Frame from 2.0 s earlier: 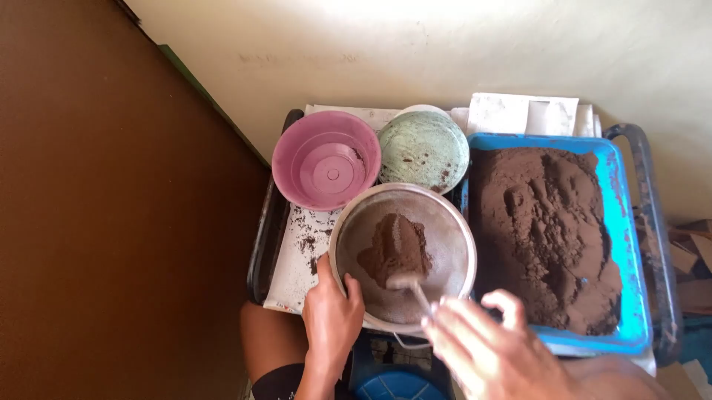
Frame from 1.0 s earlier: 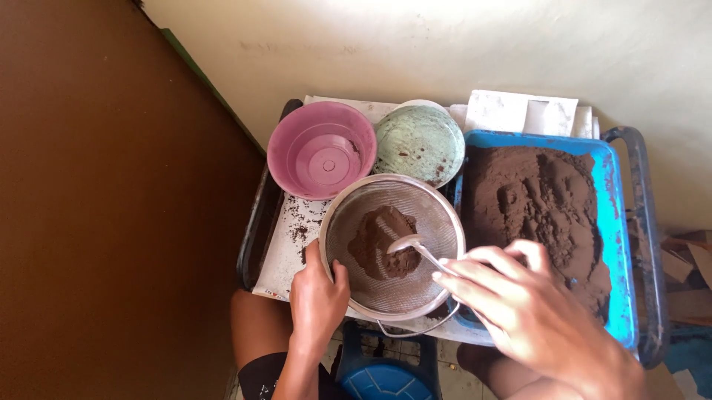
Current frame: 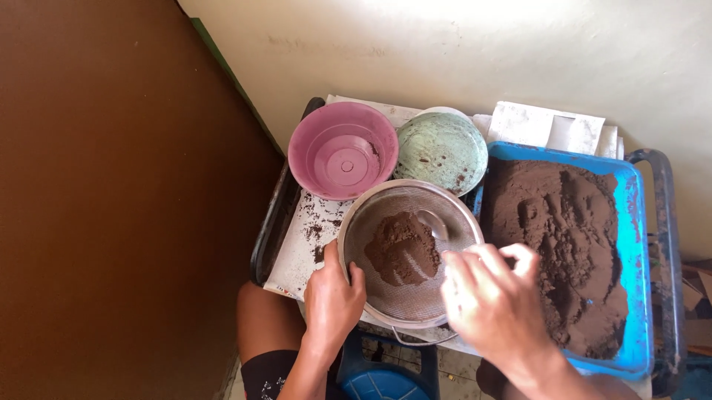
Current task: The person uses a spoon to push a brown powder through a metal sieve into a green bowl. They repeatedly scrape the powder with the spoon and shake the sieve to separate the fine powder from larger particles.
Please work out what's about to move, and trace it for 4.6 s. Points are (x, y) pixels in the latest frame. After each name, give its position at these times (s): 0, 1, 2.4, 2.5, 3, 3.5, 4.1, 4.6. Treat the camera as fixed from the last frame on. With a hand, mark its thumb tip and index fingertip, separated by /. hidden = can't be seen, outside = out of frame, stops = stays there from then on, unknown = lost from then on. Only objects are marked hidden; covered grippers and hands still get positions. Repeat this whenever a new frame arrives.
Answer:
metal spoon: (439, 237) (399, 251) (422, 230) (420, 222) (448, 254) (454, 237) (402, 261) (410, 273)
right hand: (450, 270)/(444, 259) (430, 298)/(413, 278) (468, 262)/(446, 246) (465, 259)/(444, 242) (499, 295)/(482, 284) (484, 259)/(474, 251) (416, 311)/(411, 299) (430, 316)/(422, 310)

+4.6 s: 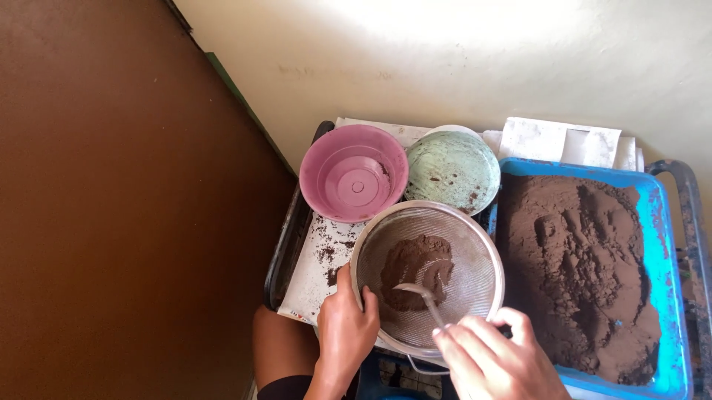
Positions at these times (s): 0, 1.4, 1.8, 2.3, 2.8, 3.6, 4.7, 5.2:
metal spoon: (427, 299) (458, 259) (417, 288) (414, 282) (472, 248) (466, 272) (457, 259) (438, 277)
right hand: (450, 345)/(442, 338) (472, 304)/(464, 283) (445, 347)/(426, 321) (442, 333)/(429, 313) (500, 302)/(484, 279) (501, 318)/(475, 300) (496, 304)/(468, 280) (471, 324)/(446, 303)

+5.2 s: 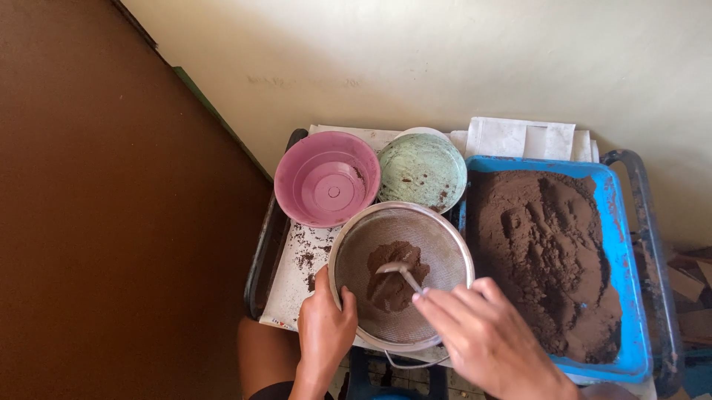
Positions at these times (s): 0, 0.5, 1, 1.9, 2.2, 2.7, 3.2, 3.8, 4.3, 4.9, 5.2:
metal spoon: (407, 276) (397, 252) (397, 250) (406, 254) (416, 300) (407, 264) (417, 276) (421, 286) (413, 295) (405, 320) (424, 258)
right hand: (440, 317)/(416, 300) (431, 292)/(409, 278) (464, 279)/(413, 269) (451, 289)/(422, 279) (452, 343)/(438, 327) (447, 308)/(421, 289) (442, 315)/(428, 301) (444, 324)/(434, 312) (436, 331)/(429, 319) (446, 355)/(435, 348) (452, 298)/(439, 284)

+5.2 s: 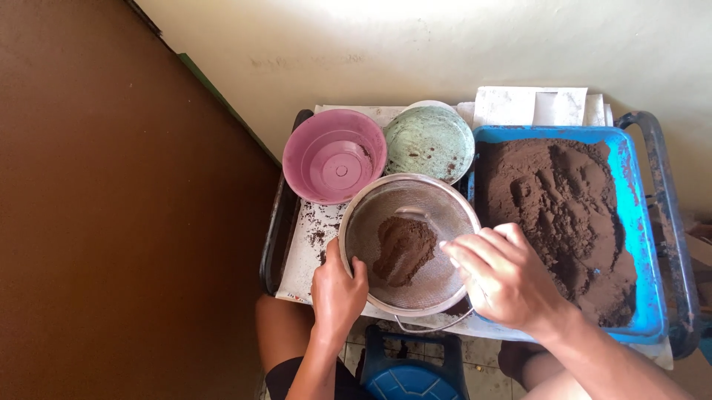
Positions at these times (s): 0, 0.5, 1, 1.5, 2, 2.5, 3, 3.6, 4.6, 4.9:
metal spoon: (428, 223) (423, 233) (421, 234) (406, 249) (393, 251) (399, 257) (409, 248) (418, 253) (436, 229) (415, 258)
right hand: (457, 260)/(444, 247) (447, 268)/(437, 259) (443, 270)/(433, 258) (434, 281)/(423, 271) (426, 286)/(413, 275) (432, 289)/(421, 281) (438, 286)/(429, 276) (446, 288)/(437, 278) (456, 271)/(446, 259) (447, 295)/(435, 285)

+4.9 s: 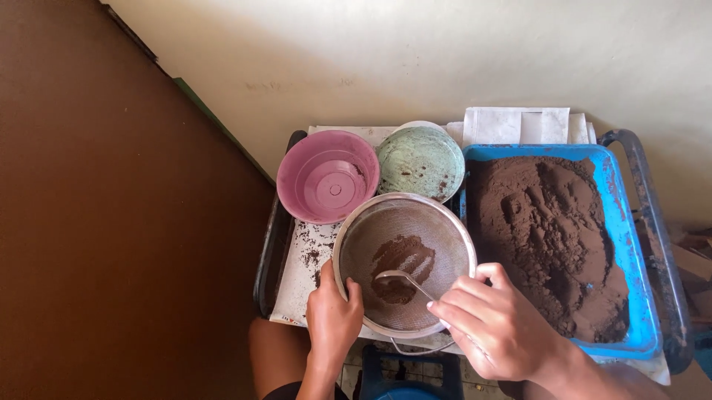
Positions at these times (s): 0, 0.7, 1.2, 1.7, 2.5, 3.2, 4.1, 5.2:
metal spoon: (411, 280) (416, 264) (420, 264) (411, 273) (428, 251) (441, 247) (436, 253) (454, 252)
left hand: (347, 282)/(339, 262) (349, 281)/(336, 262) (350, 282)/(332, 259) (349, 282)/(332, 261) (349, 282)/(331, 261) (318, 259)/(308, 249) (298, 255)/(277, 233) (266, 229)/(330, 252)
right hand: (444, 317)/(432, 308) (464, 303)/(432, 289) (462, 294)/(436, 286) (445, 302)/(431, 290) (449, 282)/(438, 276) (480, 288)/(462, 276) (471, 287)/(457, 275) (484, 285)/(469, 274)

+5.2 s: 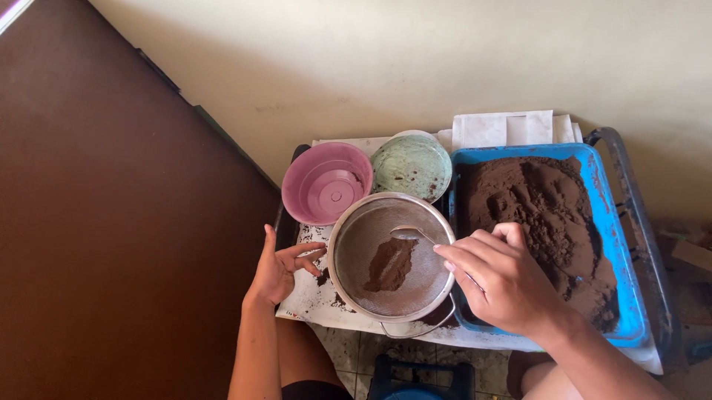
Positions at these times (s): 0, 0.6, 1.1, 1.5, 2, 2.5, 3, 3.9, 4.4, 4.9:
metal spoon: (422, 233) (416, 237) (415, 236) (412, 237) (417, 243) (425, 232) (418, 229) (417, 245) (406, 255) (396, 258)
left hand: (268, 225)/(327, 247) (248, 253)/(306, 245) (242, 267)/(285, 259) (246, 264)/(284, 251) (225, 282)/(253, 276) (279, 264)/(253, 262) (311, 267)/(251, 251) (293, 291)/(257, 260) (307, 221)/(292, 213) (342, 201)/(324, 188)
right hand: (449, 261)/(436, 252) (450, 262)/(435, 254) (451, 263)/(436, 257) (447, 262)/(434, 258) (454, 270)/(440, 264) (465, 262)/(450, 256) (457, 260)/(443, 254) (449, 288)/(429, 274) (454, 288)/(422, 276) (459, 295)/(422, 286)

